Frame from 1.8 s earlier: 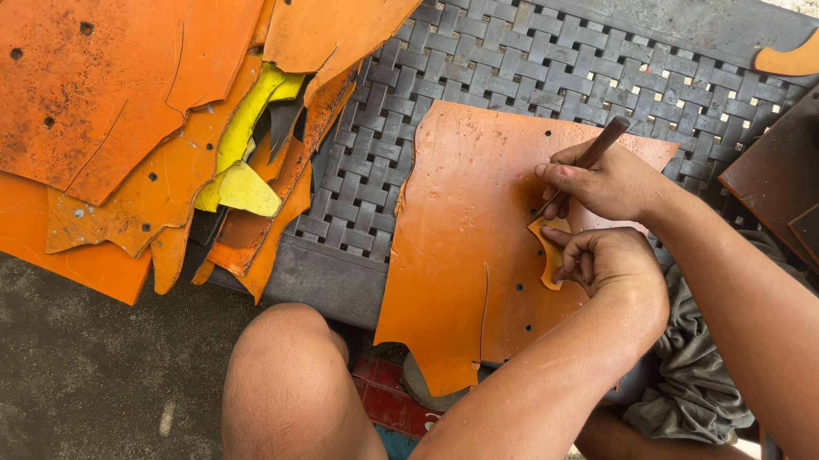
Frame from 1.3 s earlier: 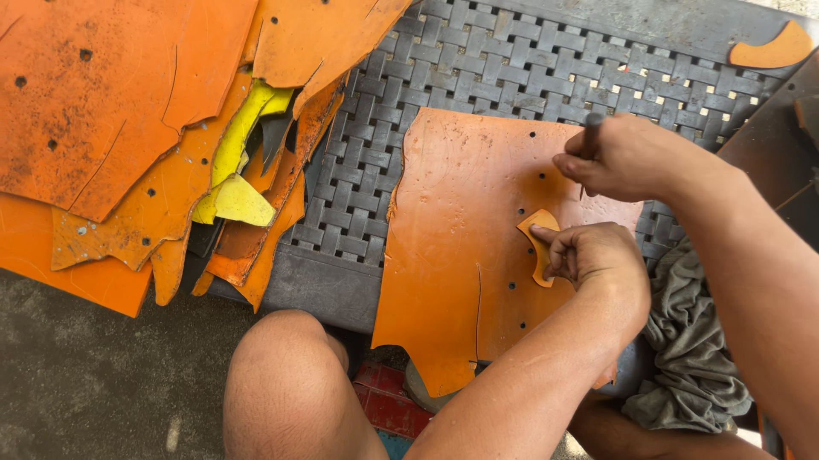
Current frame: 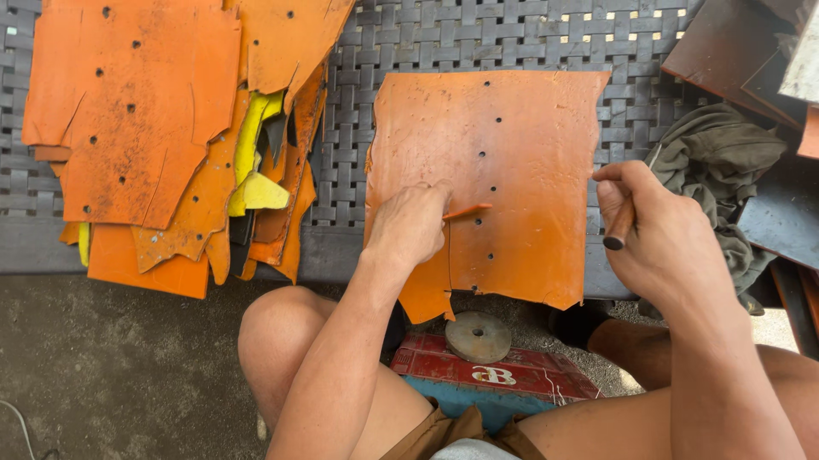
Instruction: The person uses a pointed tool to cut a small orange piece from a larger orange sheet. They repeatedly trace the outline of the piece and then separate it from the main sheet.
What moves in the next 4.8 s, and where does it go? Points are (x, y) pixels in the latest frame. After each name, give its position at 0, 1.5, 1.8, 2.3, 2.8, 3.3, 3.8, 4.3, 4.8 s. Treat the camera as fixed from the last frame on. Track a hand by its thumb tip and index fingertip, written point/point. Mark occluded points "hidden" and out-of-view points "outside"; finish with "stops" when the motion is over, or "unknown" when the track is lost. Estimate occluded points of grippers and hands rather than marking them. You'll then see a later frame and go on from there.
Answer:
wooden-handled awl: (630, 204) (555, 205) (554, 207) (554, 205) (553, 205) (575, 192) (580, 118) (591, 165) (605, 235)
small curved orange template piece: (463, 212) (523, 175) (523, 176) (520, 176) (519, 175) (524, 173) (526, 169) stops
left hand: (430, 217)/(439, 203) (518, 200)/(513, 163) (517, 201)/(512, 163) (513, 198)/(510, 165) (500, 189)/(510, 166) (505, 200)/(515, 173) (507, 200)/(517, 170) (504, 200)/(517, 171) (519, 180)/(518, 187)
right hand: (605, 192)/(609, 187) (527, 211)/(531, 186) (526, 211)/(529, 188) (526, 212)/(529, 192) (528, 211)/(529, 191) (551, 191)/(557, 181) (548, 106)/(533, 129) (562, 144)/(549, 165) (582, 206)/(559, 217)

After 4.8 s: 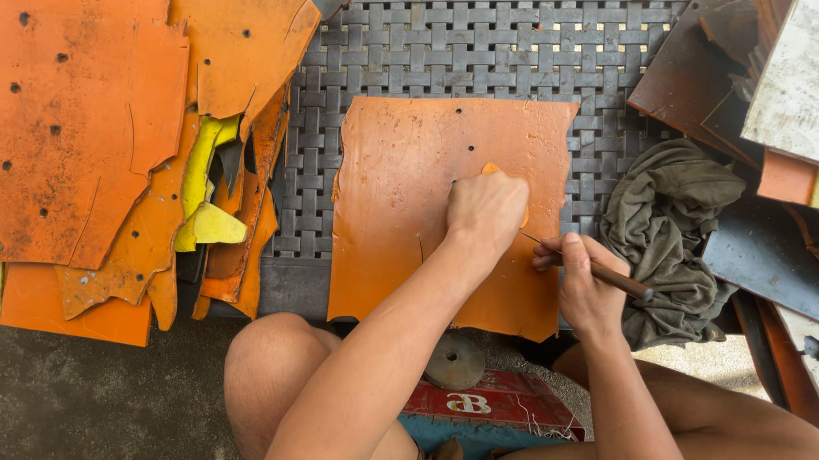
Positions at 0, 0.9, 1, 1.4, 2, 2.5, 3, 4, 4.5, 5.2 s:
wooden-handled awl: (591, 266) (634, 252) (665, 235) (501, 148) (492, 156) (478, 161) (490, 114) (609, 186) (549, 278) (589, 285)
small curved orange template piece: (512, 189) (489, 171) (487, 169) (504, 218) (505, 221) (506, 215) (502, 204) (464, 204) (434, 198) (497, 227)
left hand: (503, 203)/(502, 210) (515, 205)/(517, 208) (525, 202)/(527, 206) (554, 233)/(540, 224) (551, 230)/(540, 221) (542, 229)/(532, 220) (529, 218)/(517, 212) (488, 255)/(477, 238) (423, 239)/(415, 194) (473, 241)/(490, 237)
right hand: (568, 235)/(544, 245) (614, 208)/(590, 224) (639, 185)/(605, 198) (466, 172)/(484, 191) (459, 187)/(485, 203) (446, 173)/(474, 167) (461, 133)/(479, 155) (566, 179)/(574, 174) (525, 284)/(540, 263) (559, 269)/(563, 253)

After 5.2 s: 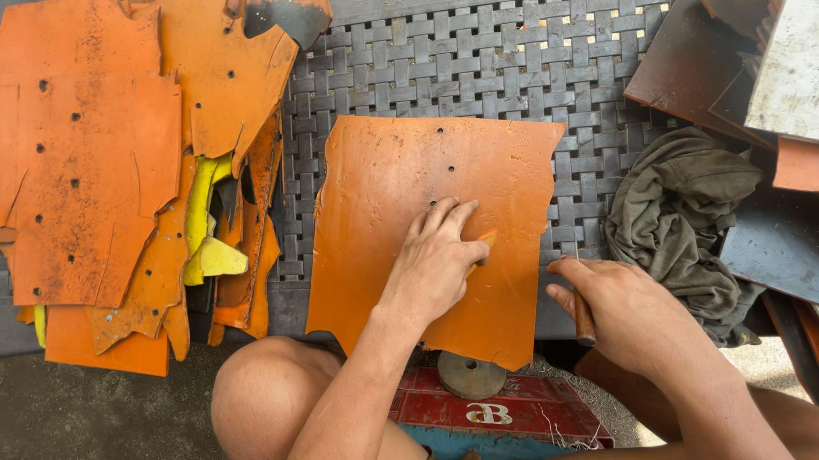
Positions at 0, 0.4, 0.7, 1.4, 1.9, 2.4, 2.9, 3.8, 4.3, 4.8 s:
wooden-handled awl: (582, 304) (576, 290) (558, 281) (544, 280) (546, 278) (546, 276) (540, 283) (563, 273) (555, 273) (566, 267)
small curved orange template piece: (482, 247) (488, 246) (487, 283) (520, 239) (519, 237) (518, 235) (508, 250) (524, 242) (525, 231) (522, 233)
left hand: (459, 264)/(476, 258) (450, 270)/(462, 235) (448, 265)/(472, 251) (503, 263)/(514, 227) (503, 275)/(510, 221) (505, 276)/(508, 220) (512, 283)/(503, 208) (503, 256)/(503, 216) (496, 241)/(501, 200) (513, 268)/(510, 213)
right hand: (548, 290)/(555, 270) (545, 282)/(557, 255) (528, 277)/(536, 249) (519, 280)/(531, 252) (522, 276)/(530, 253) (522, 275)/(528, 250) (519, 283)/(531, 268) (531, 278)/(546, 248) (524, 276)/(541, 249) (539, 275)/(545, 254)

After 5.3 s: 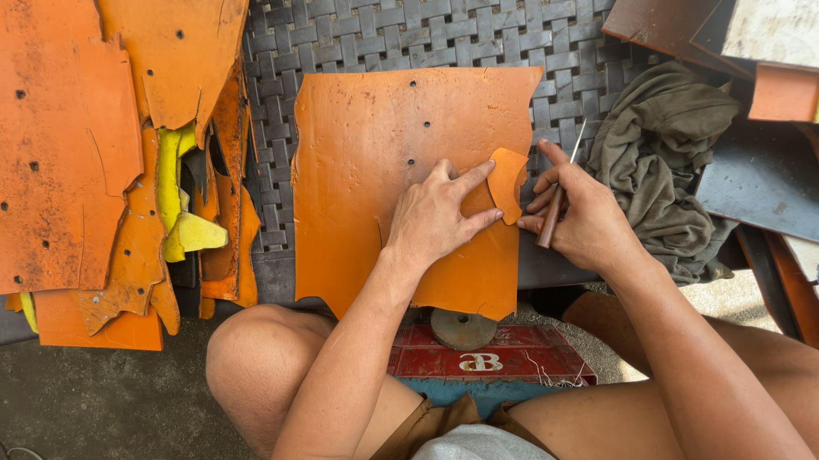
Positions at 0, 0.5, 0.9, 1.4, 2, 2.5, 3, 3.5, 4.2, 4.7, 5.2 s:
wooden-handled awl: (558, 195) (548, 199) (545, 199) (549, 181) (549, 182) (553, 181) (551, 181) (546, 178) stops
small curved orange template piece: (505, 184) (504, 189) (502, 187) (527, 173) (506, 192) (502, 189) (503, 188) (502, 186) (502, 186) (502, 183) (508, 173)
left hand: (500, 219)/(491, 164) (496, 224)/(490, 167) (496, 211)/(477, 165) (468, 184)/(476, 167) (488, 211)/(488, 166) (496, 221)/(490, 168) (500, 221)/(490, 167) (500, 221)/(490, 167) (501, 220)/(495, 174) (500, 219)/(495, 172) (490, 208)/(500, 168)
right hand: (524, 228)/(536, 162) (514, 232)/(526, 175) (506, 233)/(536, 195) (515, 200)/(548, 167) (510, 207)/(545, 194) (523, 201)/(541, 182) (520, 197)/(542, 189) (509, 195)/(536, 182) (508, 192)/(536, 183) (510, 190)/(534, 177) (514, 188)/(530, 163)

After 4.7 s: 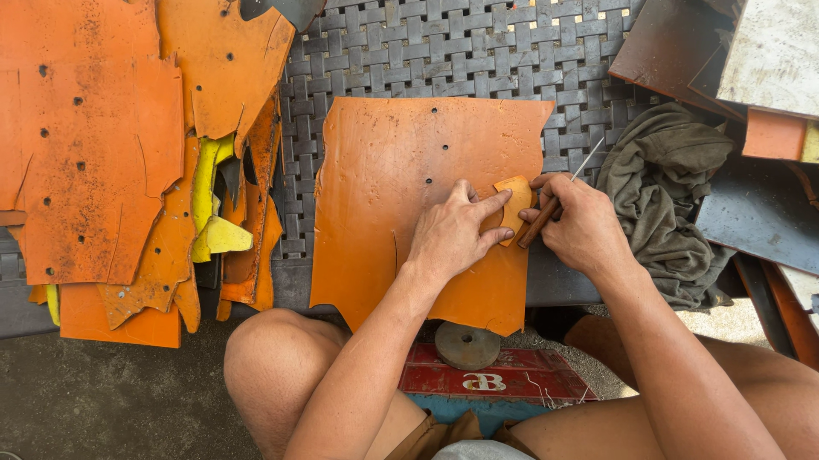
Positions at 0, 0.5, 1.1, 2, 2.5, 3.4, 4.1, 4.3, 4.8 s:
wooden-handled awl: (554, 202) (553, 200) (542, 122) (592, 155) (548, 264) (507, 307) (694, 241) (564, 120) (502, 158)
small curved orange template piece: (514, 207) (520, 198) (517, 192) (521, 194) (522, 194) hidden hidden (511, 203) (504, 220)
left hand: (512, 240)/(508, 197) (502, 230)/(512, 193) (497, 230)/(508, 190) (498, 220)/(507, 189) (505, 207)/(496, 210) (521, 214)/(525, 207) (529, 206)/(530, 204) (520, 209)/(517, 207) (522, 216)/(523, 216)
right hand: (522, 213)/(545, 203) (526, 212)/(541, 190) (506, 121)/(508, 159) (561, 138)/(546, 163) (536, 231)/(535, 246) (489, 282)/(494, 258) (672, 194)/(644, 181) (505, 124)/(508, 150) (474, 179)/(489, 197)

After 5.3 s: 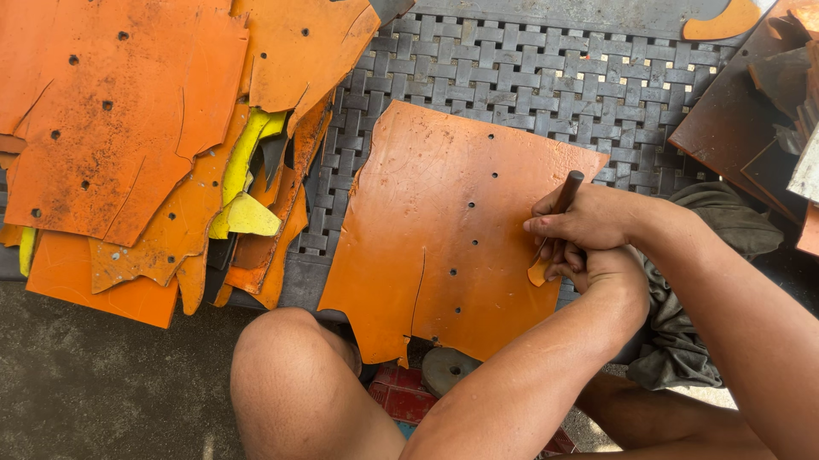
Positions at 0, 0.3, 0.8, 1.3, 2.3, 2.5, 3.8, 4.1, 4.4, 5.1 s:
wooden-handled awl: (559, 208) (527, 210) (626, 173) (589, 312) (556, 286) (573, 276) (652, 349) (648, 347) (643, 344) (640, 344)
small curved orange template piece: (540, 266) (542, 263) (549, 253) (413, 290) (467, 339) (459, 336) (464, 312) (465, 311) (465, 313) (446, 309)
large squarish orange sheet with holes: (461, 235) (461, 235) (461, 235) (461, 235) (495, 205) (505, 200) (518, 211) stops
left hand: (559, 265)/(559, 267) (558, 262)/(557, 266) (552, 260)/(552, 248) (422, 330)/(405, 290) (451, 368)/(440, 353) (443, 361)/(435, 346) (461, 342)/(442, 324) (464, 344)/(443, 325) (463, 346)/(444, 321) (432, 332)/(418, 327)
right hand: (525, 223)/(541, 243) (515, 216)/(534, 216) (589, 160)/(574, 180) (555, 338)/(583, 307) (522, 338)/(559, 254) (542, 332)/(576, 268) (607, 343)/(660, 349) (599, 343)/(655, 347) (594, 342)/(646, 345) (593, 341)/(645, 344)

